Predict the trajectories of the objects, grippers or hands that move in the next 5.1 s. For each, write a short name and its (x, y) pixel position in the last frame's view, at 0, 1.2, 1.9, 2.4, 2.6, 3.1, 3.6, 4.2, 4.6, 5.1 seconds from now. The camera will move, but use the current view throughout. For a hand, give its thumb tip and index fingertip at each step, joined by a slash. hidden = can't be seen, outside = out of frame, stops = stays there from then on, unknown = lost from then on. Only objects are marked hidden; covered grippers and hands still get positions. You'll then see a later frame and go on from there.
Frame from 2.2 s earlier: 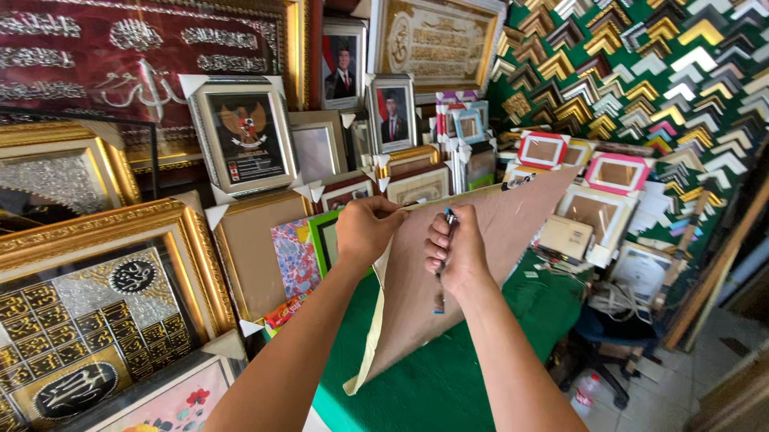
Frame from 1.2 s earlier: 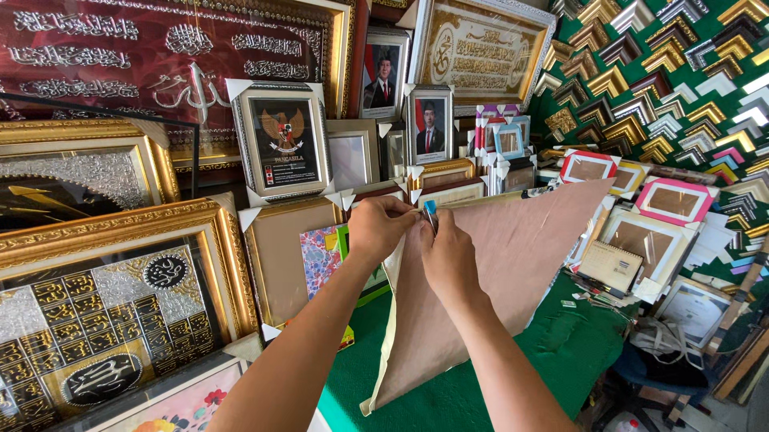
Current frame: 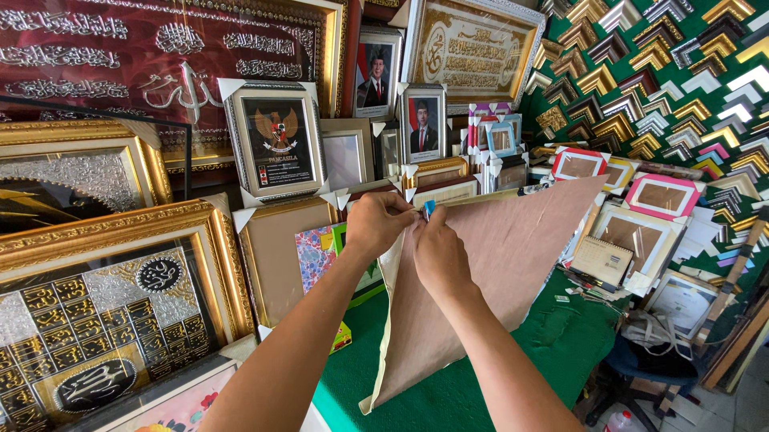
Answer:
metal stapler with blue tips: (429, 215) (451, 216) (439, 225) (452, 215) (448, 213) (471, 216) (445, 217) (444, 220) (429, 217) (438, 218)
left hand: (414, 215)/(414, 208) (424, 224)/(428, 216) (423, 225)/(426, 218) (421, 226)/(423, 218) (419, 225)/(423, 218) (415, 221)/(417, 216) (414, 223)/(417, 214) (392, 224)/(400, 222) (411, 223)/(394, 202) (393, 217)/(392, 217)
right hand: (423, 225)/(433, 218) (445, 215)/(439, 201) (434, 227)/(438, 212) (440, 221)/(436, 208) (441, 221)/(440, 213) (448, 210)/(435, 185) (429, 223)/(421, 208) (412, 215)/(414, 205) (398, 219)/(412, 214) (426, 207)/(431, 185)

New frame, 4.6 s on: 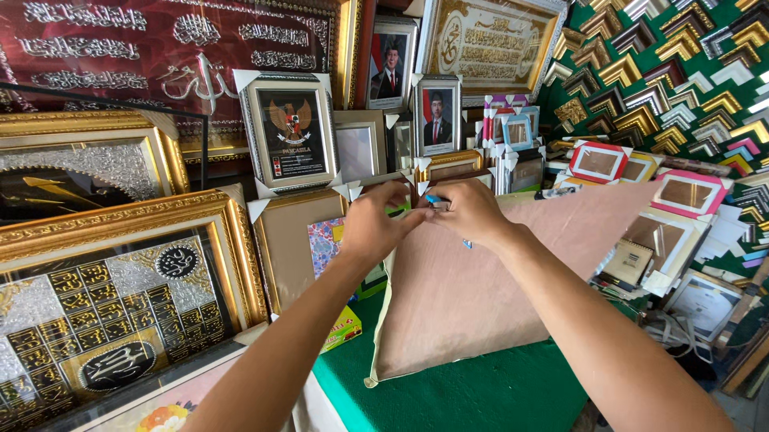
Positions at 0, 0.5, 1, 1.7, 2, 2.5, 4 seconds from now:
plywood board covered with wave-print fabric: (495, 274) (488, 271) (492, 272) (487, 271) (488, 274) (489, 276) (524, 330)
metal stapler with blue tips: (443, 211) (452, 212) (453, 246) (427, 213) (426, 211) (426, 210) (581, 327)
left hand: (425, 217)/(409, 196) (407, 210)/(406, 210) (408, 209)/(407, 207) (407, 206)/(407, 205) (407, 207)/(409, 206) (406, 208)/(408, 206) (471, 315)/(478, 300)
right hand: (412, 213)/(426, 207) (440, 201)/(447, 179) (459, 192)/(452, 214) (419, 213)/(425, 216) (418, 219)/(426, 214) (418, 221)/(428, 213) (592, 272)/(602, 288)

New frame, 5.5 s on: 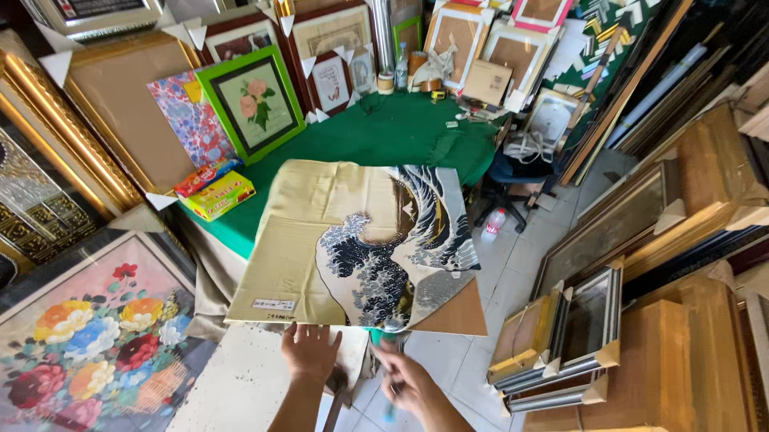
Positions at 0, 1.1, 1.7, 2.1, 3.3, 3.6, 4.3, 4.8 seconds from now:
plywood board covered with wave-print fabric: (361, 246) (362, 246) (370, 248) (374, 247) (388, 150) (367, 103) (360, 67) (363, 62)
metal stapler with blue tips: (390, 382) (491, 373) (489, 375) (494, 370) (526, 193) (506, 144) (486, 73) (486, 63)
left hand: (296, 325)/(305, 317) (424, 335)/(422, 344) (449, 343)/(437, 357) (438, 330)/(436, 337) (470, 142)/(464, 159) (475, 76)/(468, 94) (450, 18)/(449, 42) (431, 3)/(428, 1)
right hand: (375, 350)/(379, 342) (479, 323)/(478, 328) (483, 332)/(489, 340) (482, 331)/(489, 337) (551, 148)/(546, 155) (535, 71)/(511, 90) (483, 25)/(485, 41) (482, 14)/(484, 34)

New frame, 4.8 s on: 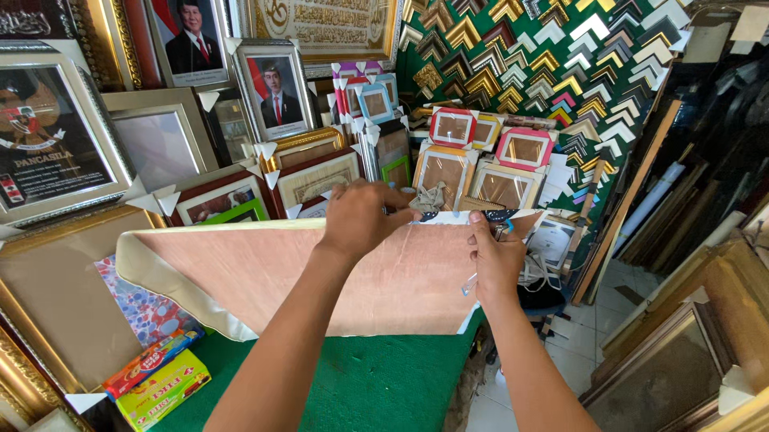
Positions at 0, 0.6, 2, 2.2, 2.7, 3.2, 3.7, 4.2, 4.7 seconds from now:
plywood board covered with wave-print fabric: (330, 274) (327, 263) (315, 260) (314, 258) (316, 258) (318, 267) (323, 261) (315, 259) (313, 260)
metal stapler with blue tips: (483, 264) (424, 272) (425, 205) (427, 202) (482, 262) (504, 258) (525, 229) (499, 246) (511, 209)
left hand: (410, 215)/(406, 210) (408, 204)/(398, 204) (405, 199)/(397, 200) (404, 198)/(395, 202) (404, 196)/(402, 194) (474, 190)/(455, 212) (485, 204)/(467, 213) (479, 198)/(465, 204) (480, 195)/(462, 205)
right hand: (472, 212)/(477, 231) (436, 229)/(424, 227) (417, 216)/(430, 212) (417, 209)/(431, 212) (482, 200)/(475, 213) (513, 190)/(507, 216) (515, 204)/(508, 227) (511, 208)/(503, 210) (495, 206)/(496, 212)

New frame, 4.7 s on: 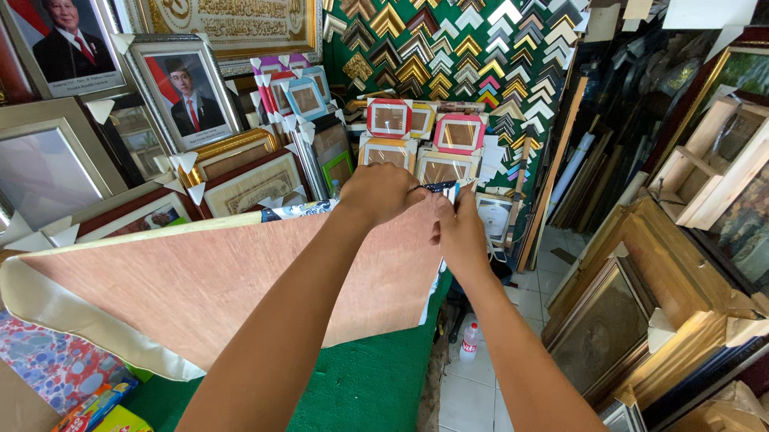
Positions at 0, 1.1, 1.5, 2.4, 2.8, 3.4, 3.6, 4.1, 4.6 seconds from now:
plywood board covered with wave-print fabric: (252, 286) (249, 284) (251, 291) (267, 280) (266, 282) (264, 282) (262, 285) (262, 292) (263, 313)
metal stapler with blue tips: (457, 202) (455, 244) (488, 256) (486, 243) (484, 239) (474, 192) (467, 193) (478, 263) (491, 286)
left hand: (425, 191)/(408, 202) (427, 193)/(411, 206) (460, 203)/(453, 203) (458, 184)/(444, 200) (457, 183)/(447, 197) (457, 185)/(446, 199) (457, 188)/(445, 200) (465, 205)/(451, 215) (409, 305)/(394, 294)
right hand: (441, 200)/(443, 206) (458, 210)/(458, 214) (484, 180)/(473, 202) (492, 199)/(480, 193) (491, 196)/(479, 207) (471, 201)/(481, 192) (462, 208)/(483, 192) (485, 226)/(483, 229) (489, 233)/(446, 261)

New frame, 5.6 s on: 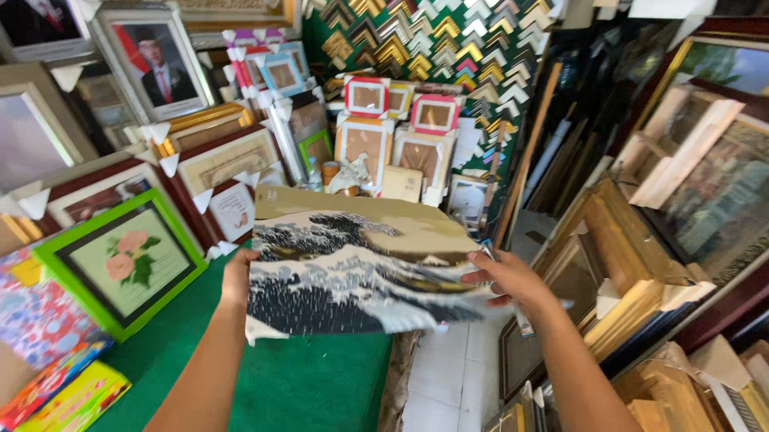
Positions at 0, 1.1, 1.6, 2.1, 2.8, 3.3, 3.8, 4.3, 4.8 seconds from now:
plywood board covered with wave-print fabric: (367, 264) (333, 355) (329, 361) (295, 383) (262, 411) (258, 415) (252, 422) (272, 384) (275, 371)
metal stapler with blue tips: (511, 300) (458, 361) (458, 372) outside outside outside outside (429, 428) (403, 417)
left hand: (253, 255)/(262, 250) outside outside outside outside outside outside outside (308, 419)/(322, 417)
right hand: (466, 255)/(470, 256) (448, 360)/(451, 364) (445, 368)/(444, 368) (381, 428)/outside (416, 416)/(421, 431) (427, 417)/(431, 427) (428, 425)/outside (431, 378)/(435, 389) (386, 376)/(381, 380)

